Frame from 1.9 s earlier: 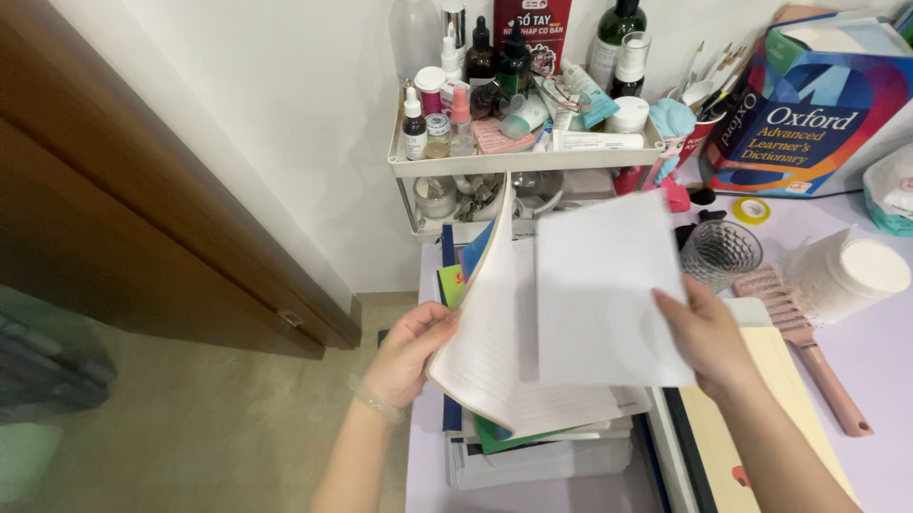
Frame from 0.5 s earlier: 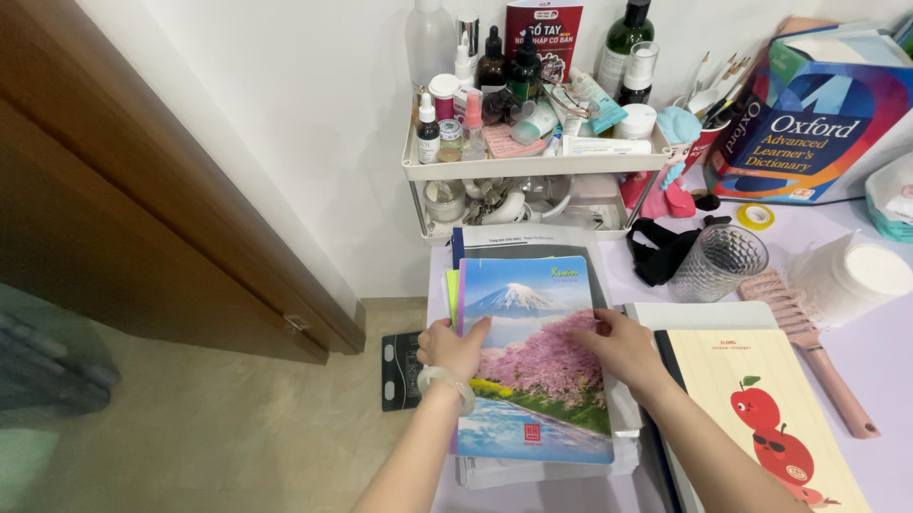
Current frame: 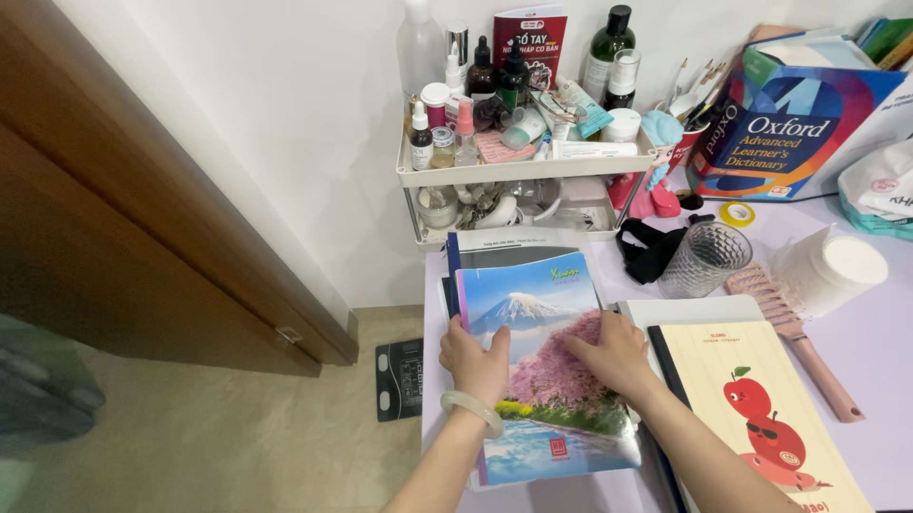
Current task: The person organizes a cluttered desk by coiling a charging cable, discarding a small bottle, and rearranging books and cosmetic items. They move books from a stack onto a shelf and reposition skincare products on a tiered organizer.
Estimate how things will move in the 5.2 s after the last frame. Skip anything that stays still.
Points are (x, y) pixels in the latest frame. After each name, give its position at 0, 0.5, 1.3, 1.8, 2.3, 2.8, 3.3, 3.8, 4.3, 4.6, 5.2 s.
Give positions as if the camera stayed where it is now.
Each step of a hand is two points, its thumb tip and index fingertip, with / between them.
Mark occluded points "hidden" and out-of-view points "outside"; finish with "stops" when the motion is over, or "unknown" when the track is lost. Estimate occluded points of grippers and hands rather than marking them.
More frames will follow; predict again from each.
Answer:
Mount Fuji cover notebook: (545, 365) (553, 329) (582, 293) (668, 361) (604, 359) (528, 338) (530, 341) (575, 373) (667, 447) (753, 457) (747, 436)
grey English Collocations book: (525, 328) (525, 328) (525, 328) (525, 328) (525, 328) (525, 328) (657, 382) (803, 451) outside outside outside
left hand: (506, 333)/(457, 320) (502, 283)/(492, 266) (530, 336)/(524, 324) (642, 393)/(625, 385) (577, 388)/(551, 383) (505, 365)/(454, 364) (504, 357)/(454, 351) (530, 403)/(507, 390) (627, 492)/(602, 450) (719, 502)/(688, 459) (709, 460)/(617, 427)
right hand: (561, 342)/(594, 320) (602, 312)/(612, 285) (626, 336)/(622, 306) (735, 381)/(712, 362) (671, 369)/(654, 365) (596, 344)/(587, 334) (588, 348)/(604, 317) (618, 340)/(618, 339) (706, 404)/(688, 399) (799, 432)/(789, 432) (794, 419)/(795, 394)

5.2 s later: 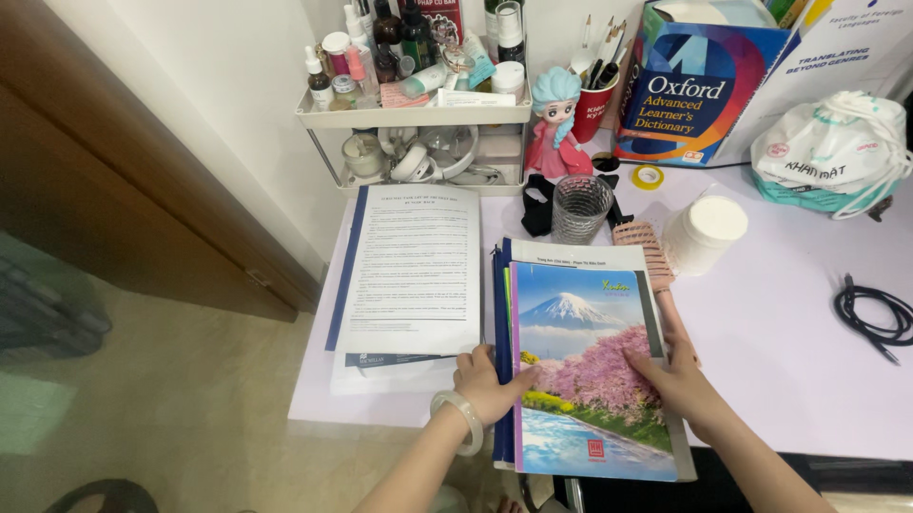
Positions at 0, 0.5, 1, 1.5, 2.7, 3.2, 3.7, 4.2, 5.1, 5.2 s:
Mount Fuji cover notebook: (589, 366) (587, 366) (602, 390) (593, 415) (481, 290) (422, 280) (412, 278) (447, 291) (417, 215) (419, 223)
grey English Collocations book: (591, 356) (584, 352) (593, 376) (582, 401) (473, 268) (414, 261) (404, 261) (435, 277) (433, 169) (440, 175)
left hand: (538, 378)/(482, 352) (525, 350)/(505, 363) (540, 390)/(511, 399) (527, 404)/(503, 403) (396, 278)/(415, 280) (366, 277)/(371, 281) (355, 251)/(354, 261) (390, 280)/(389, 286) (360, 237)/(327, 178) (360, 243)/(336, 189)
right hand: (631, 353)/(655, 337) (639, 326)/(665, 308) (651, 345)/(636, 364) (634, 394)/(638, 413) (576, 277)/(573, 293) (483, 276)/(494, 288) (468, 246)/(476, 265) (502, 255)/(490, 281) (487, 234)/(487, 213) (490, 241)/(490, 225)

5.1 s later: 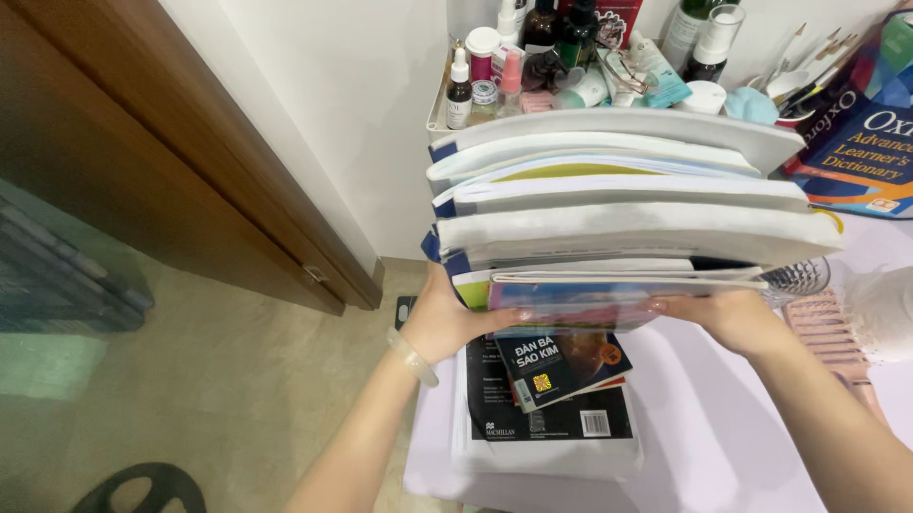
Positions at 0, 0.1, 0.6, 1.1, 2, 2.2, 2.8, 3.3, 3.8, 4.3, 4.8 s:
Mount Fuji cover notebook: (606, 296) (600, 303) (595, 321) (757, 441) (737, 353) stops
grey English Collocations book: (628, 235) (628, 239) (620, 270) (756, 399) (730, 331) stops
dark paperback with planets on its cover: (564, 356) (564, 356) (564, 356) (564, 356) (564, 356) (558, 334) (552, 333) (764, 426) (810, 498) (801, 468) (801, 468)
Destination B2 paper stack: (546, 399) (546, 399) (546, 399) (546, 399) (546, 399) (546, 399) (546, 399) (546, 399) (546, 399) (547, 358) (533, 344)
left hand: (521, 316)/(474, 231) (516, 322)/(478, 242) (505, 334)/(495, 294) (679, 458)/(644, 380) (562, 324)/(524, 310) (506, 328)/(473, 334) (520, 315)/(500, 318) (722, 399)/(716, 404) (765, 492)/(676, 477) (474, 355)/(439, 347) (511, 349)/(489, 341)
right hand: (657, 308)/(652, 278) (655, 314)/(650, 290) (637, 331)/(633, 295) (832, 460)/(820, 426) (833, 381)/(826, 373) (638, 341)/(633, 320) (579, 335)/(570, 347) (811, 400)/(783, 391) (832, 476)/(857, 496) (608, 437)/(611, 387) (543, 430)/(576, 399)

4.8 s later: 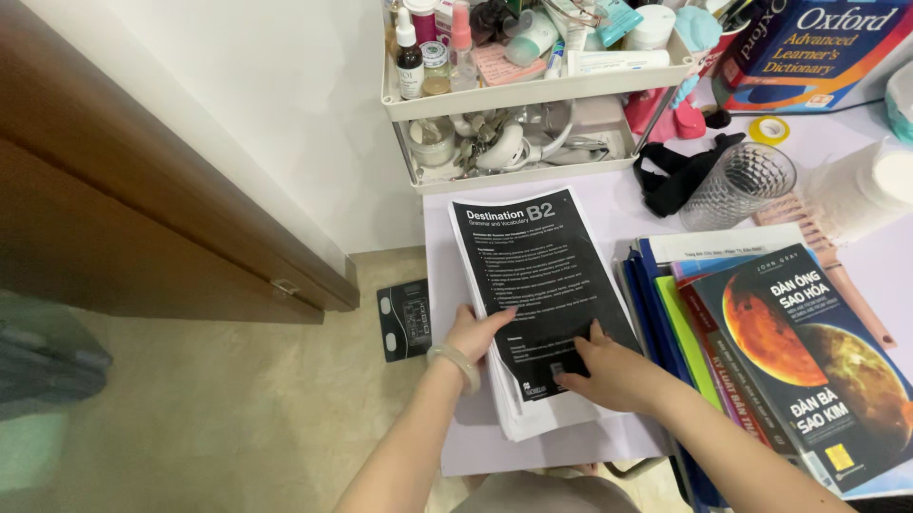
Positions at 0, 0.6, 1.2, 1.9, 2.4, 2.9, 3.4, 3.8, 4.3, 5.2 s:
Mount Fuji cover notebook: (720, 265) (720, 265) (720, 265) (720, 265) (720, 265) (720, 265) (720, 265) (720, 265) (773, 391) (790, 412)
grey English Collocations book: (720, 245) (720, 245) (720, 245) (720, 245) (720, 245) (720, 245) (720, 245) (720, 245) (784, 383) (804, 402)
dark paperback with planets on its cover: (806, 356) (806, 356) (806, 356) (806, 356) (806, 356) (806, 356) (806, 356) (806, 356) (802, 375) (823, 398)
Destination B2 paper stack: (539, 299) (517, 307) (550, 290) (549, 276) (549, 263) (530, 323) (523, 314) (527, 323) stops
left hand: (511, 311)/(484, 308) (463, 328)/(466, 302) (474, 294)/(432, 245) (454, 287)/(397, 216) (470, 293)/(450, 260) (473, 320)/(450, 305) (470, 319)/(427, 299) (608, 310)/(552, 305) (710, 363)/(647, 371) (728, 402)/(661, 402)
right hand: (562, 381)/(585, 344) (580, 305)/(579, 291) (610, 315)/(614, 291) (633, 306)/(643, 254) (627, 284)/(629, 244) (575, 298)/(584, 285) (576, 286)/(597, 266) (840, 252)/(836, 266) (843, 323)/(791, 353) (879, 378)/(817, 400)

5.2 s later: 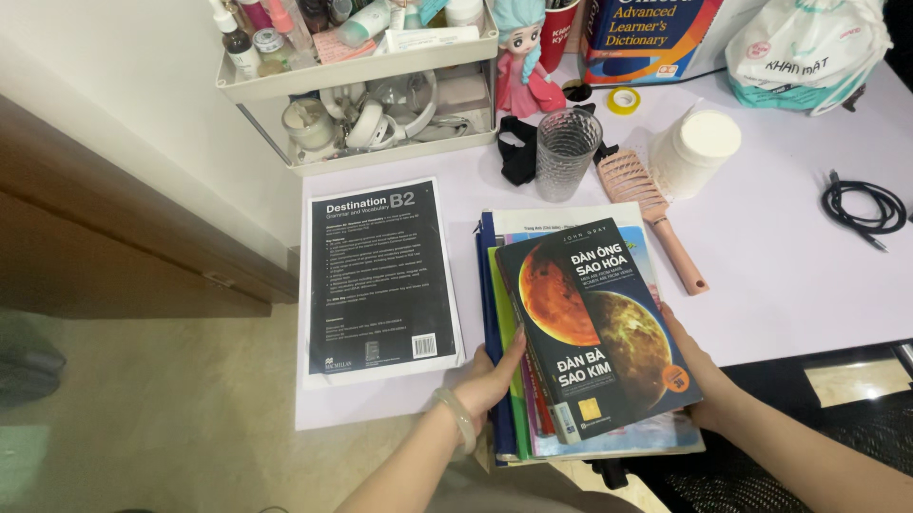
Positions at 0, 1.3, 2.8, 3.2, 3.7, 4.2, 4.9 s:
Mount Fuji cover notebook: (599, 345) (590, 341) (409, 293) (382, 285) (382, 285) (373, 282) (373, 287)
grey English Collocations book: (585, 331) (568, 322) (394, 280) (372, 278) stops
dark paperback with planets on its cover: (596, 325) (585, 320) (392, 272) (356, 261) (365, 262) (349, 268) (350, 273)
left hand: (522, 335)/(500, 345) (490, 327)/(488, 329) (332, 291)/(316, 295) (328, 252)/(308, 224) (340, 247)/(320, 213) (300, 229)/(299, 211) (312, 238)/(300, 228)
right hand: (665, 309)/(637, 336) (665, 324)/(646, 334) (471, 283)/(485, 285) (444, 230)/(445, 221) (440, 214)/(434, 202) (432, 228)/(427, 215) (426, 222)/(444, 226)

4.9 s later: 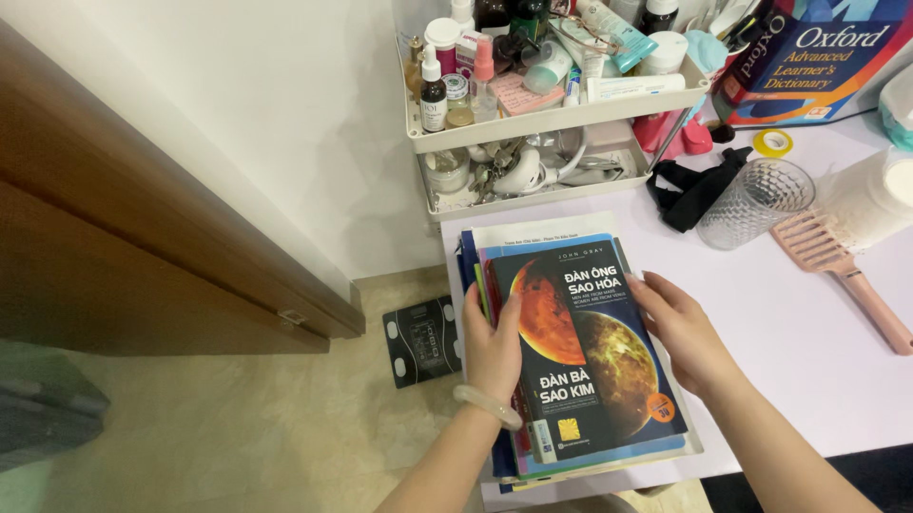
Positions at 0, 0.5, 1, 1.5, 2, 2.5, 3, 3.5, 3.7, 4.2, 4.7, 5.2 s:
Mount Fuji cover notebook: (578, 352) (581, 349) (624, 241) (582, 182) (558, 330) (570, 342) (574, 340) (569, 337) (564, 341) (563, 328) (618, 324) (706, 323)
grey English Collocations book: (571, 342) (571, 342) (571, 342) (571, 342) (571, 342) (571, 342) (571, 342) (569, 339) (563, 342) (562, 330) (617, 327) (705, 324)
dark paperback with planets on its cover: (585, 343) (600, 365) (621, 345) (592, 310) (579, 345) (589, 358) (592, 353) (585, 346) (581, 351) (581, 337) (640, 334) (734, 332)
left hand: (515, 298)/(475, 283) (550, 298)/(507, 279) (588, 366)/(517, 259) (551, 335)/(505, 283) (534, 326)/(481, 342) (546, 330)/(488, 357) (533, 320)/(497, 357) (469, 352)/(466, 342) (475, 364)/(462, 343) (492, 352)/(463, 330) (557, 348)/(518, 320) (658, 353)/(581, 327)
right hand: (638, 282)/(629, 280) (599, 295)/(594, 292) (663, 328)/(703, 224) (630, 300)/(622, 257) (603, 293)/(616, 318) (611, 302)/(634, 328) (614, 310)/(618, 332) (679, 310)/(636, 318) (664, 325)/(619, 325) (643, 310)/(603, 320) (705, 300)/(659, 316) (792, 300)/(756, 305)

